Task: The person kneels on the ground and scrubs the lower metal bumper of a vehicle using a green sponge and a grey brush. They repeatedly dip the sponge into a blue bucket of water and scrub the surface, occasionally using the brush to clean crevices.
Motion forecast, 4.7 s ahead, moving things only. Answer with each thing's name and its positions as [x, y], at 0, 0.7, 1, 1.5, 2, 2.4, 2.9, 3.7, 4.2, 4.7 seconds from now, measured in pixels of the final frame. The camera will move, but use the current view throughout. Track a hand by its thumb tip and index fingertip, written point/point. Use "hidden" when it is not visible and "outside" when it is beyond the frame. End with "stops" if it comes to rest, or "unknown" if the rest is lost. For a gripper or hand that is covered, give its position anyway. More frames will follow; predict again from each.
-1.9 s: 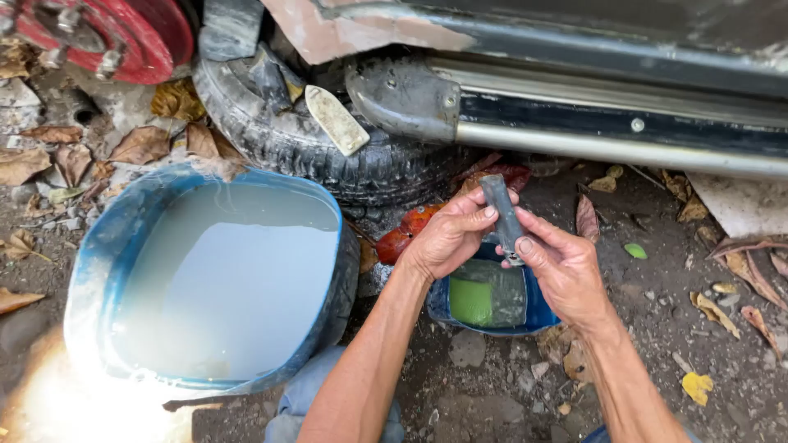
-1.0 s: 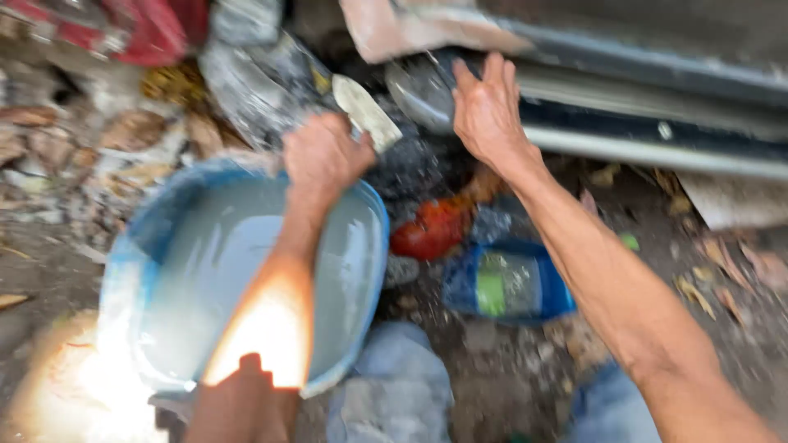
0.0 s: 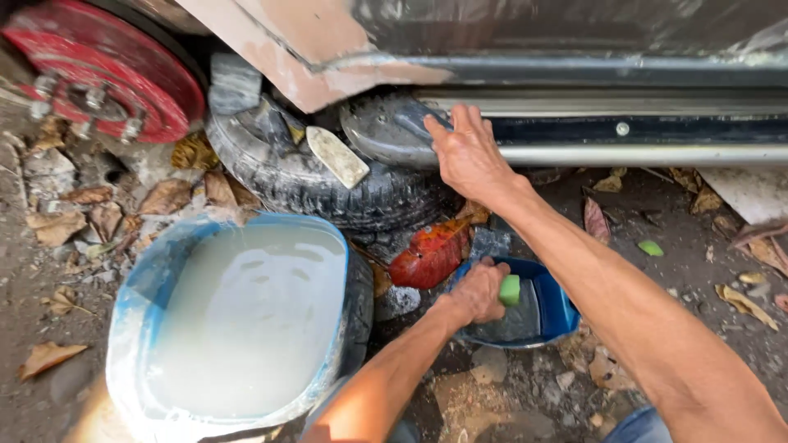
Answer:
green sponge: [508, 289] [377, 106] [336, 117] [339, 114] [348, 105] [344, 103] [351, 105] [366, 106] stops
grey sandpaper block: [419, 121] [410, 117] [407, 129] [402, 117] [398, 106] [379, 132] [416, 168] [458, 148] [427, 135] hidden
left hand: [497, 303]/[507, 275] [373, 120]/[375, 97] [331, 99]/[321, 89] [336, 103]/[327, 90] [356, 113]/[342, 97] [352, 116]/[344, 92] [359, 117]/[345, 93] [365, 120]/[352, 92] [371, 122]/[360, 93] [377, 109]/[369, 110]
right hand: [436, 145]/[426, 121] [421, 140]/[410, 121] [429, 151]/[411, 129] [390, 105]/[395, 84] [407, 117]/[403, 96] [411, 139]/[368, 128] [447, 172]/[419, 168] [475, 165]/[460, 141] [422, 162]/[426, 138] [380, 126]/[391, 102]

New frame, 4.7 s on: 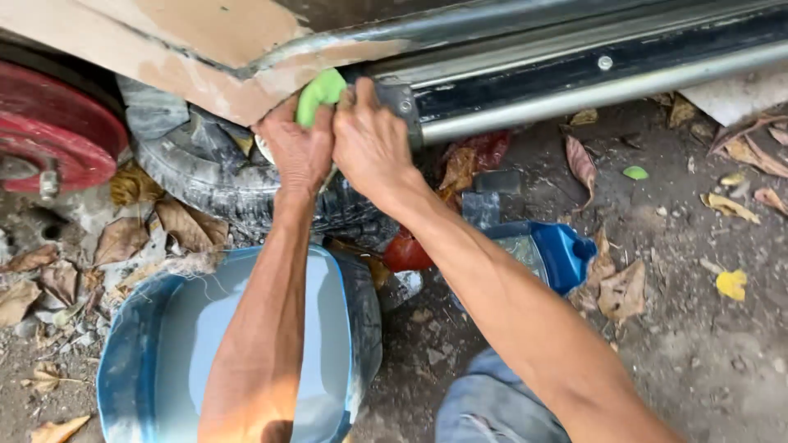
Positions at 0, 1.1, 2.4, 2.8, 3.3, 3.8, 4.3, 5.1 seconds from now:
green sponge: [320, 95] [366, 110] [415, 104] [415, 104] [409, 103] [403, 107] [410, 104] [409, 111]
grey sandpaper block: hidden [533, 87] [497, 128] [452, 153] [456, 144] [464, 145] [447, 163] [500, 133]
left hand: [335, 104]/[325, 107] [362, 137]/[362, 97] [410, 121]/[407, 84] [408, 121]/[407, 82] [404, 121]/[401, 81] [402, 118]/[399, 84] [407, 119]/[404, 84] [408, 121]/[402, 90]
right hand: [343, 123]/[348, 92] [526, 114]/[537, 87] [513, 149]/[495, 125] [493, 153]/[455, 151] [490, 154]/[465, 135] [493, 145]/[466, 144] [477, 164]/[457, 161] [528, 129]/[523, 137]

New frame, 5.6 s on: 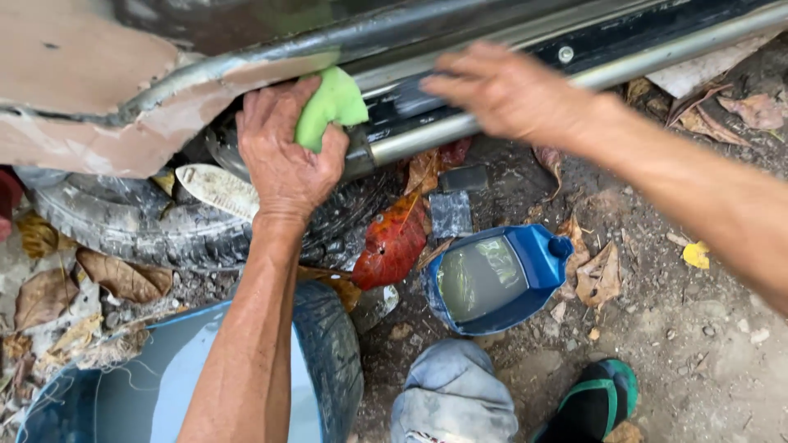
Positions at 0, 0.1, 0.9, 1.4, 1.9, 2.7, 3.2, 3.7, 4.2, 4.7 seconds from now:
green sponge: [330, 105] [330, 109] [345, 106] [347, 108] [361, 114] [359, 124] [347, 127] [343, 120] [322, 111] [316, 112]
grey sandpaper block: [420, 97] [494, 69] [557, 78] [550, 109] [484, 143] [532, 136] [651, 85] [568, 107] [392, 170] [456, 138]
left hand: [332, 125]/[317, 86] [332, 120]/[312, 85] [348, 125]/[335, 83] [351, 133]/[339, 89] [361, 135]/[355, 89] [359, 145]/[351, 95] [346, 148]/[338, 99] [347, 135]/[335, 92] [322, 131]/[312, 79] [315, 130]/[302, 87]
right hand: [480, 92]/[457, 78] [518, 75]/[496, 55] [554, 105]/[549, 98] [516, 130]/[536, 120] [478, 144]/[492, 142] [552, 128]/[551, 120] [613, 114]/[648, 83] [541, 136]/[541, 122] [407, 183]/[405, 155] [442, 164]/[450, 135]

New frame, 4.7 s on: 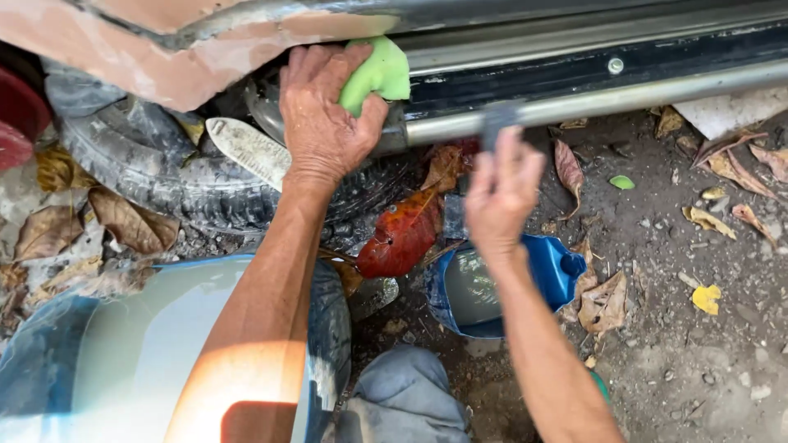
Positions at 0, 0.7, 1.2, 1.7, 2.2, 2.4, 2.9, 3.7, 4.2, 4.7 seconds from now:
grey sandpaper block: [500, 128] [533, 95] [479, 129] [457, 123] [518, 122] [439, 130] [500, 104] [458, 91] [435, 82] [458, 93]
right hand: [479, 153]/[497, 122] [567, 103]/[545, 80] [511, 131]/[495, 112] [491, 117]/[482, 107] [532, 131]/[521, 112] [481, 133]/[472, 125] [531, 104]/[533, 100] [480, 102]/[467, 66] [501, 48]/[476, 50] [509, 93]/[499, 93]

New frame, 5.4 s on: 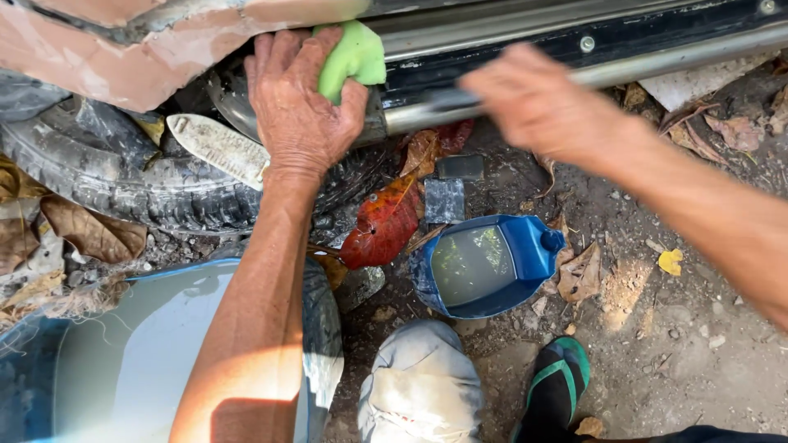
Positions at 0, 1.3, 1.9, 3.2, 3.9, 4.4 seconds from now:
green sponge: [352, 57] [367, 50] [368, 56] [362, 69] [365, 60] [362, 66]
grey sandpaper block: [454, 100] [420, 126] [415, 155] [510, 109] [549, 75] [460, 83]
left hand: [350, 83]/[340, 37] [365, 74]/[356, 25] [365, 83]/[357, 33] [362, 80]/[345, 39] [362, 83]/[352, 34] [359, 85]/[347, 38]
right hand: [515, 72]/[534, 72] [414, 149]/[437, 112] [413, 177]/[433, 146] [538, 105]/[520, 97] [567, 76]/[546, 69] [508, 71]/[479, 63]

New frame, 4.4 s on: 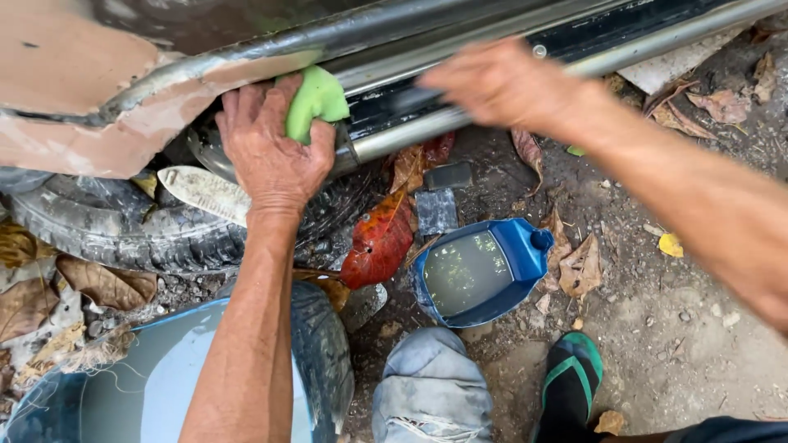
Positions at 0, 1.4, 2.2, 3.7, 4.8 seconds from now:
green sponge: [315, 101] [313, 100] [300, 94] [262, 94] [295, 90]
grey sandpaper block: [417, 100] [484, 84] [453, 119] [335, 139] [495, 73]
left hand: [315, 120]/[296, 78] [314, 120]/[297, 80] [292, 116]/[296, 75] [258, 115]/[259, 78] [292, 108]/[287, 65]
right hand: [462, 82]/[432, 78] [516, 92]/[484, 84] [468, 124]/[445, 130] [330, 163]/[320, 142] [485, 74]/[483, 99]

